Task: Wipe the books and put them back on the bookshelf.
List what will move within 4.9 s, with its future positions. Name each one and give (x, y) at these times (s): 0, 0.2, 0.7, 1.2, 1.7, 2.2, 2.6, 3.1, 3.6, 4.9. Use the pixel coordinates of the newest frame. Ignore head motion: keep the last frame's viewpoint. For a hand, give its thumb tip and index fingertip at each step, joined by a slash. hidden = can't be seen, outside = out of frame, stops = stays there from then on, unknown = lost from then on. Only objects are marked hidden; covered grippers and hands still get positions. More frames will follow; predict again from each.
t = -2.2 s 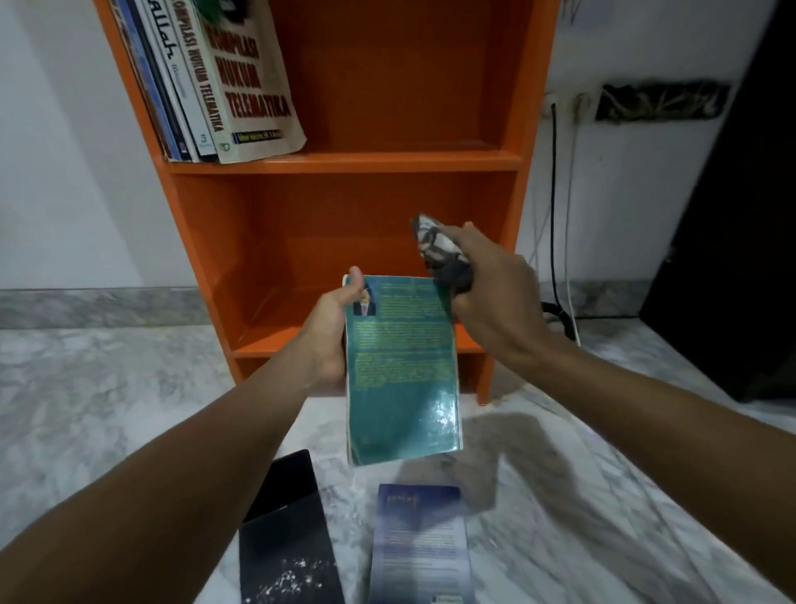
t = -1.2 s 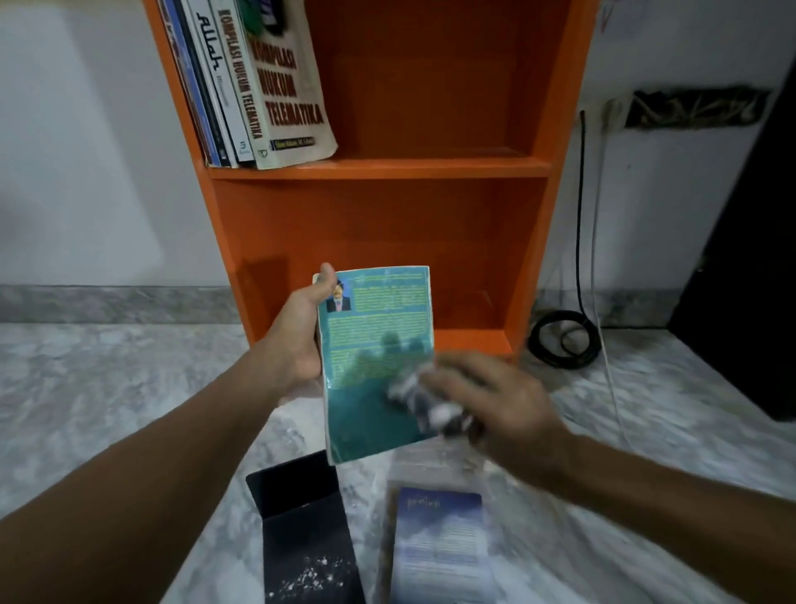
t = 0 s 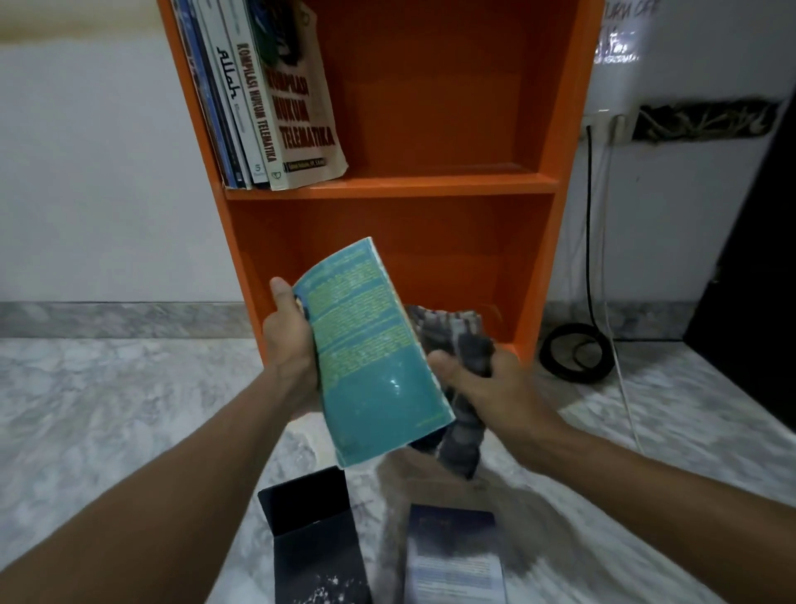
green Arbitrase Online book: (373, 352) (382, 363) (442, 348) (413, 374) (420, 364) (412, 384) (394, 377) (392, 418) (401, 408) (357, 118)
gray plaid cloth: (455, 380) (443, 374) (443, 408) (424, 457) (422, 367) (431, 324) (456, 574) (445, 599) (444, 555) (444, 555)
left hand: (281, 276)/(326, 298) (318, 272)/(354, 304) (405, 258)/(430, 283) (380, 264)/(424, 306) (377, 258)/(427, 293) (374, 271)/(422, 303) (350, 280)/(377, 306) (356, 332)/(373, 353) (368, 317)/(377, 344) (336, 136)/(323, 131)
right hand: (426, 360)/(432, 361) (383, 400)/(393, 363) (427, 434)/(420, 401) (439, 470)/(383, 438) (421, 398)/(383, 325) (427, 339)/(398, 284) (448, 558)/(427, 549) (435, 589)/(422, 527) (442, 376)/(435, 402) (375, 113)/(382, 108)

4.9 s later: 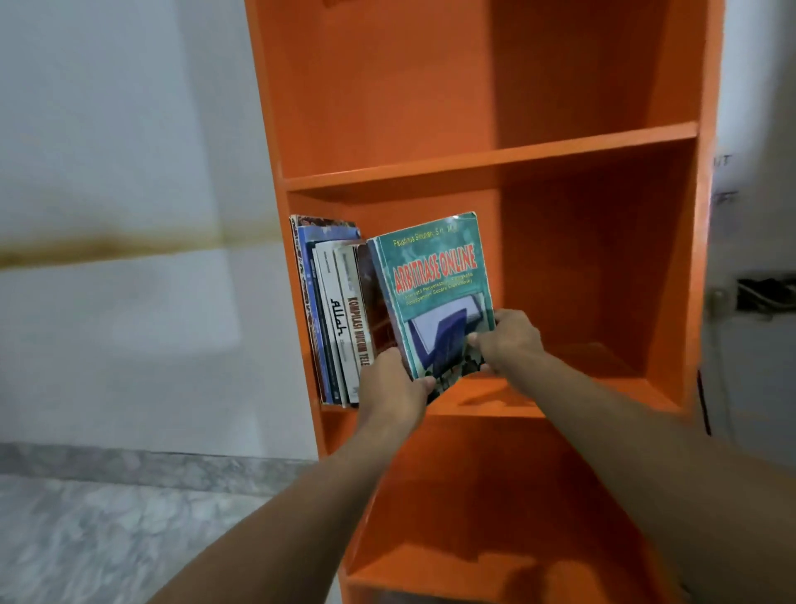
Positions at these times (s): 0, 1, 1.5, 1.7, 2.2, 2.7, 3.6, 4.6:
green Arbitrase Online book: (435, 303) (386, 325) (394, 322) stops
left hand: (432, 372)/(419, 364) (409, 381)/(393, 397) (432, 430)/(420, 439) (482, 511)/(475, 501) outside outside outside (513, 591)/outside
right hand: (465, 334)/(471, 328) (408, 363)/(407, 355) (473, 397)/(463, 401) (545, 551)/(530, 534) outside outside outside outside

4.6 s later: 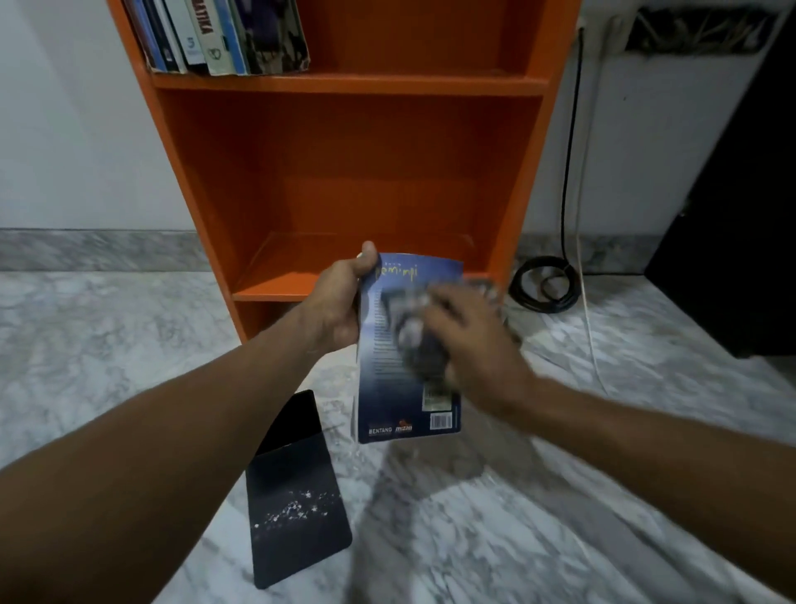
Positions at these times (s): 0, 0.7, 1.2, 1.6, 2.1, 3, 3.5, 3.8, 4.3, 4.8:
gray plaid cloth: (423, 326) (402, 503) (384, 449) (397, 211) (428, 311) (440, 174) (402, 315) (367, 389) (371, 298) (405, 518)
blue Sang Pemimpi book: (405, 349) (387, 325) (373, 294) (359, 316) (340, 303) (396, 336) (372, 336) (377, 318) (370, 305) (374, 357)
left hand: (376, 246)/(405, 273) (344, 227)/(388, 257) (324, 206)/(362, 232) (263, 219)/(299, 253) (243, 227)/(283, 236) (357, 210)/(389, 248) (334, 212)/(368, 249) (328, 184)/(369, 218) (325, 192)/(370, 223) (332, 274)/(367, 292)
right hand: (426, 334)/(418, 304) (416, 497)/(380, 480) (388, 446)/(357, 435) (421, 240)/(376, 179) (408, 319)/(409, 277) (450, 211)/(429, 174) (429, 343)/(378, 280) (398, 431)/(335, 395) (395, 346)/(340, 296) (395, 501)/(379, 475)

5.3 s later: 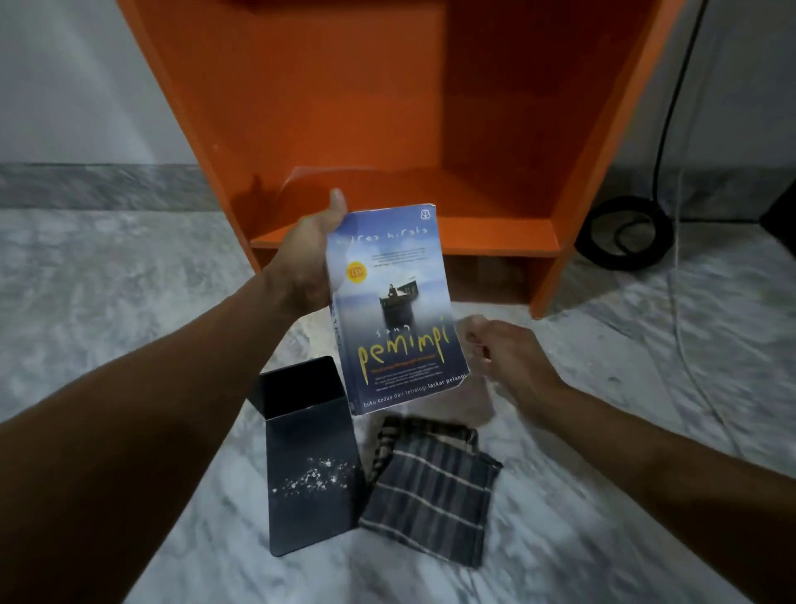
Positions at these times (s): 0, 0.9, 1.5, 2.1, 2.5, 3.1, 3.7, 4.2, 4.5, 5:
gray plaid cloth: (432, 492) (432, 492) (432, 492) (432, 492) (432, 492) (432, 492) (432, 492) (427, 508) (444, 535) (466, 270)
blue Sang Pemimpi book: (396, 308) outside outside outside outside outside stops
black metal bookend: (311, 455) (311, 455) (311, 455) (311, 455) (311, 455) (311, 455) (311, 455) (317, 460) (318, 463) (346, 333)
left hand: (337, 198)/(384, 221) outside outside outside outside (231, 104)/(234, 114) (348, 336)/(327, 302) (308, 374)/(311, 359) (317, 376)/(302, 365) (294, 248)/(289, 276)
right hand: (470, 323)/(460, 341) outside outside outside outside outside (385, 306)/(391, 297) (412, 488)/(422, 419) (411, 515)/(432, 467) (463, 269)/(463, 266)

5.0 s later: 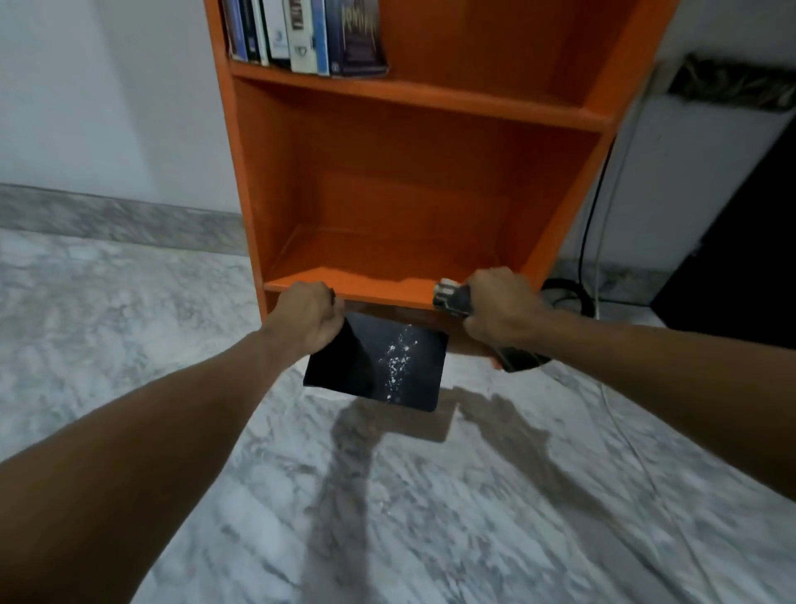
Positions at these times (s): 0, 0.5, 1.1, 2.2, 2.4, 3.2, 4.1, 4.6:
gray plaid cloth: (479, 318) (472, 271) (464, 323) (412, 335) (440, 325) (420, 235) (459, 316) (512, 289)
black metal bookend: (377, 361) (436, 303) (449, 286) (486, 245) (455, 252) (489, 265) (450, 249) (428, 241)
left hand: (337, 292)/(328, 314) (370, 239)/(363, 276) (373, 233)/(369, 274) (384, 207)/(385, 250) (360, 217)/(364, 258) (370, 213)/(394, 242) (370, 221)/(371, 229) (371, 215)/(368, 244)
right hand: (467, 319)/(468, 316) (489, 274)/(480, 243) (470, 320)/(441, 287) (416, 337)/(404, 326) (425, 324)/(417, 323) (412, 277)/(391, 223) (398, 297)/(424, 312) (482, 257)/(491, 259)

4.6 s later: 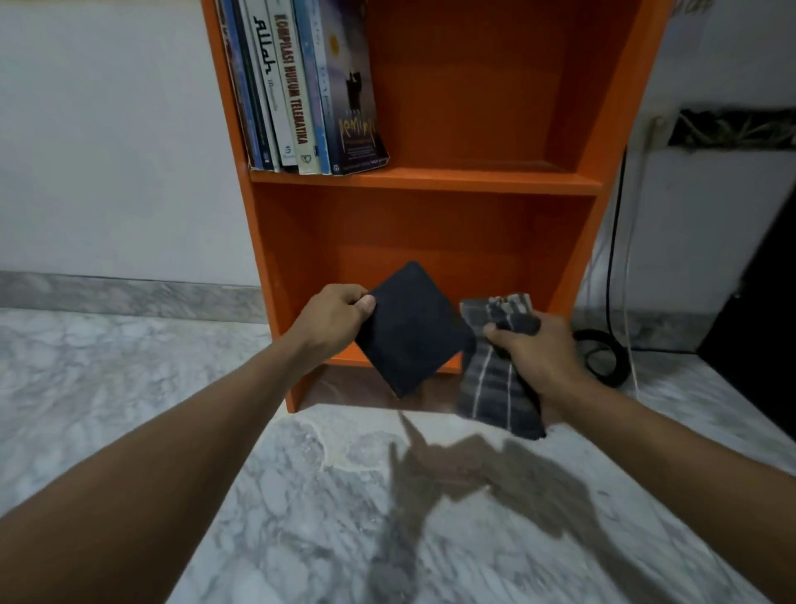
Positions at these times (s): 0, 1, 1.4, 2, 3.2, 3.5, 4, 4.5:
gray plaid cloth: (501, 367) (392, 479) (474, 356) (522, 346) (406, 478) (412, 240) (395, 317) (397, 504)
black metal bookend: (412, 326) (379, 326) (404, 334) (401, 303) (385, 300) (390, 314) (371, 311) (359, 335)
left hand: (370, 295)/(368, 323) (357, 276)/(349, 306) (408, 270)/(388, 304) (327, 269)/(358, 266) (323, 239)/(345, 248) (350, 259)/(364, 254) (336, 263)/(348, 259) (284, 273)/(307, 293)
right hand: (481, 328)/(489, 330) (411, 490)/(382, 472) (453, 326)/(447, 318) (498, 316)/(485, 309) (408, 466)/(384, 446) (441, 276)/(413, 210) (432, 338)/(390, 298) (398, 479)/(364, 466)

